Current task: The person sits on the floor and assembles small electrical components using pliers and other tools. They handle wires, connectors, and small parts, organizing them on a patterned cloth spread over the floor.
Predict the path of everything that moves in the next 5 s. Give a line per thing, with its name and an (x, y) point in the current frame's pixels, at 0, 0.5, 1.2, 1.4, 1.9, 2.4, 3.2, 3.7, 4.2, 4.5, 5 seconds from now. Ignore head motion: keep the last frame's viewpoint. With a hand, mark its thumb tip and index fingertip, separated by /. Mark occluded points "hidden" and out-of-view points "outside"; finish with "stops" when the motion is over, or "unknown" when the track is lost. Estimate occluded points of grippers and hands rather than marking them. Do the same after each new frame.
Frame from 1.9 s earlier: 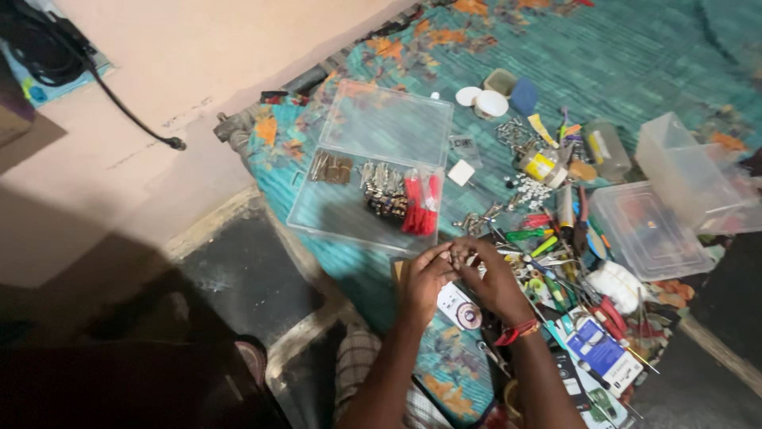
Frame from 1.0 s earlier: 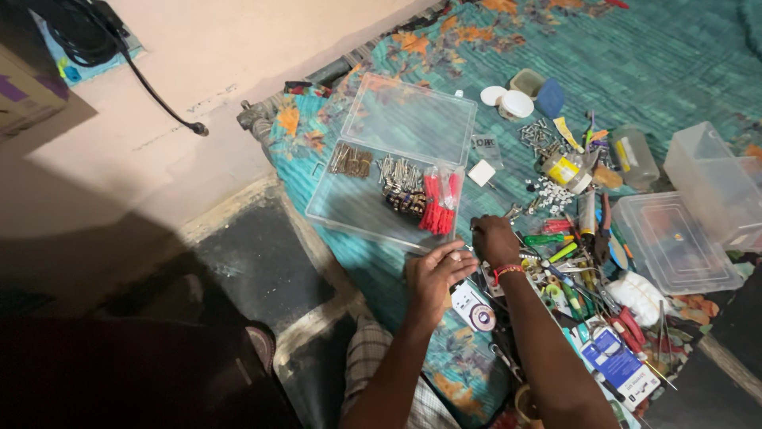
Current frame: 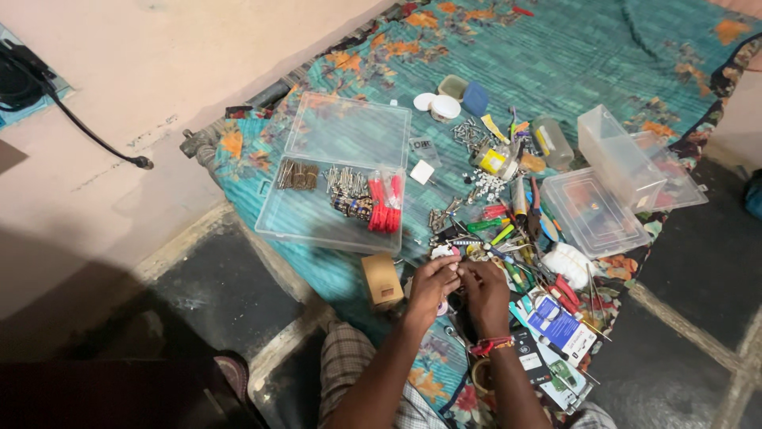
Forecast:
bunch of small metal screws: (454, 267) (438, 257) (433, 256) (430, 255) (436, 255) (440, 267) (430, 262) (433, 264) (439, 268) (444, 271) (435, 263)
left hand: (454, 266)/(460, 259) (436, 260)/(439, 250) (431, 257)/(435, 248) (429, 257)/(432, 248) (424, 254)/(432, 248) (440, 262)/(446, 259) (428, 257)/(433, 254) (429, 256)/(434, 258) (435, 260)/(437, 257) (440, 266)/(448, 263) (430, 258)/(432, 254)
right hand: (462, 271)/(463, 266) (441, 245)/(443, 239) (432, 255)/(435, 252) (427, 254)/(431, 253) (457, 248)/(458, 248) (443, 273)/(445, 267) (447, 265)/(446, 259) (446, 269)/(443, 264) (458, 270)/(458, 260) (450, 272)/(451, 263) (457, 270)/(456, 261)

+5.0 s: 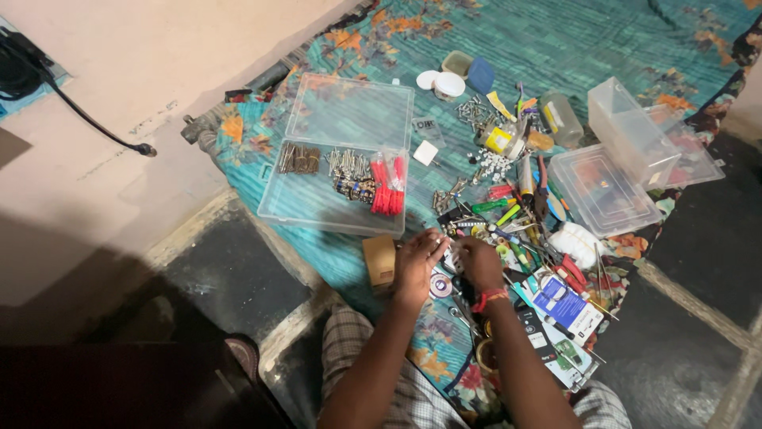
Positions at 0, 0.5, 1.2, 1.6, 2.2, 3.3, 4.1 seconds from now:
left hand: (431, 239)/(434, 234) (432, 241)/(435, 237) (434, 244)/(441, 244) (426, 240)/(437, 241) (433, 248)/(442, 250) (409, 236)/(432, 240) (424, 239)/(433, 241)
right hand: (459, 250)/(459, 242) (460, 247)/(465, 243) (458, 231)/(459, 226) (447, 225)/(449, 217) (440, 261)/(439, 251) (453, 227)/(453, 213) (456, 231)/(454, 224)

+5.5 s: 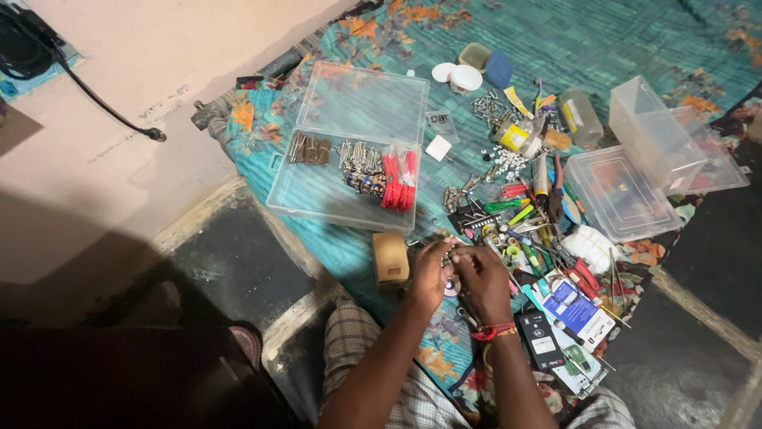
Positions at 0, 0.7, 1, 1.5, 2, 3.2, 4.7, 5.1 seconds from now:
bunch of small metal screws: (448, 256) (480, 272) (483, 264) (479, 263) (478, 263) (484, 275) stops
left hand: (446, 243)/(452, 243) (479, 264)/(485, 254) (487, 271)/(488, 251) (490, 266)/(485, 252) (482, 264)/(480, 255) (484, 263)/(489, 259) (478, 261)/(480, 259) (479, 263)/(491, 261)
right hand: (459, 259)/(459, 254) (488, 276)/(490, 265) (496, 278)/(498, 269) (506, 276)/(506, 273) (487, 283)/(495, 274) (505, 275)/(506, 269) (481, 285)/(488, 271) (486, 281)/(490, 274)

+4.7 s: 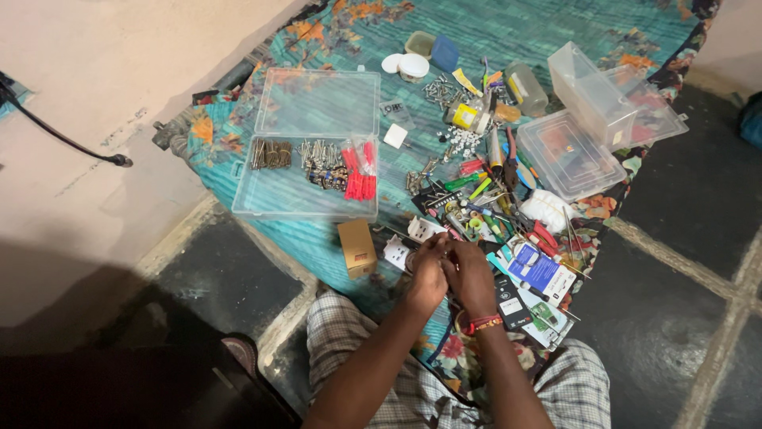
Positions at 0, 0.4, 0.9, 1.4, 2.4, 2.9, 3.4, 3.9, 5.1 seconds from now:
bunch of small metal screws: (444, 251) (445, 251) (447, 251) (454, 253) (430, 244) (444, 245) (484, 260) (493, 276) (491, 268)
left hand: (443, 240)/(445, 238) (441, 241)/(453, 238) (434, 236)/(452, 238) (448, 238)/(456, 240) (439, 239)/(440, 237) (452, 242)/(455, 240) (491, 263)/(498, 254) (499, 270)/(505, 268) (507, 279)/(501, 251)
right hand: (443, 261)/(449, 247) (446, 256)/(450, 249) (466, 249)/(468, 243) (464, 245)/(460, 239) (461, 219)/(456, 211) (494, 234)/(491, 237) (514, 259)/(509, 259) (512, 274)/(505, 278) (506, 284)/(512, 264)

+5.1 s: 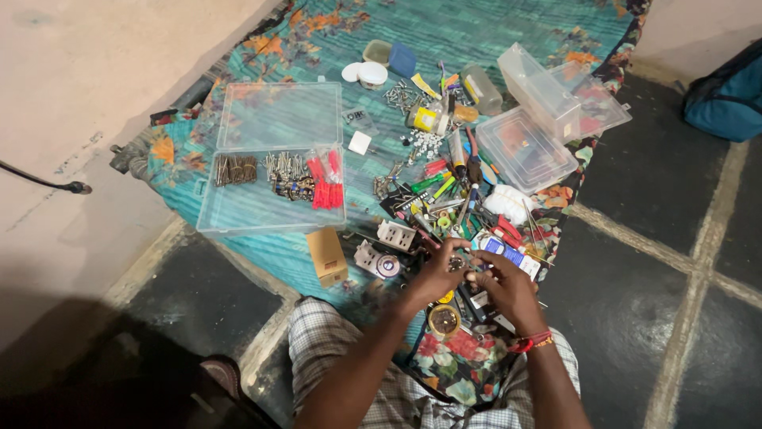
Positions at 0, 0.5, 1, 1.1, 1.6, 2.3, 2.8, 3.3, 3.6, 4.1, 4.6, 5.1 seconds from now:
bunch of small metal screws: (458, 261) (462, 264) (446, 263) (445, 263) (444, 260) (443, 260) (448, 251) (446, 249) stops
left hand: (474, 270)/(466, 244) (478, 275)/(470, 239) (445, 253)/(447, 248) (444, 251)/(447, 245) (437, 249)/(447, 248) (431, 245)/(446, 248) (448, 255)/(454, 239) (444, 253)/(447, 239) (436, 245)/(447, 236) (450, 252)/(449, 241) (454, 257)/(449, 239) (448, 252)/(443, 234)
right hand: (472, 274)/(477, 255) (470, 273)/(473, 253) (455, 281)/(463, 251) (449, 278)/(460, 251) (443, 272)/(453, 247) (443, 272)/(453, 250) (448, 263)/(459, 244) (453, 262)/(459, 246) (444, 268)/(455, 243) (444, 267)/(452, 243) (451, 269)/(461, 248) (458, 266)/(464, 245)

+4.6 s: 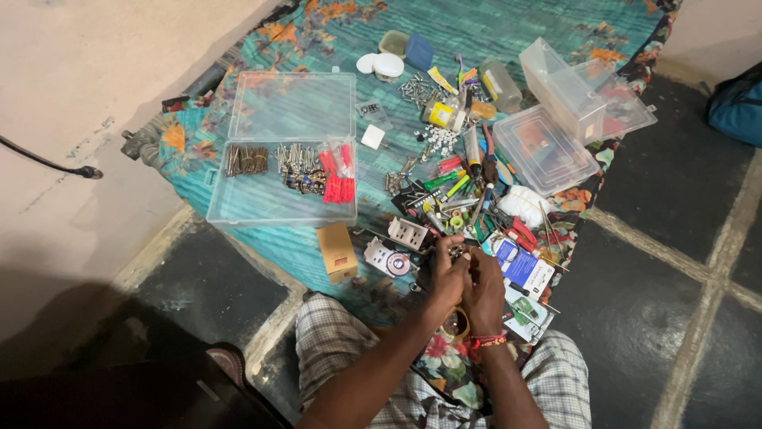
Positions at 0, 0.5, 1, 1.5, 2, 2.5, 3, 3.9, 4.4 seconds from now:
right hand: (464, 269)/(475, 248) (471, 267)/(478, 246) (457, 269)/(474, 240) (459, 274)/(481, 246) (484, 264)/(485, 244) (474, 270)/(482, 246) (478, 264)/(479, 241) (456, 269)/(478, 238) (456, 273)/(464, 242)

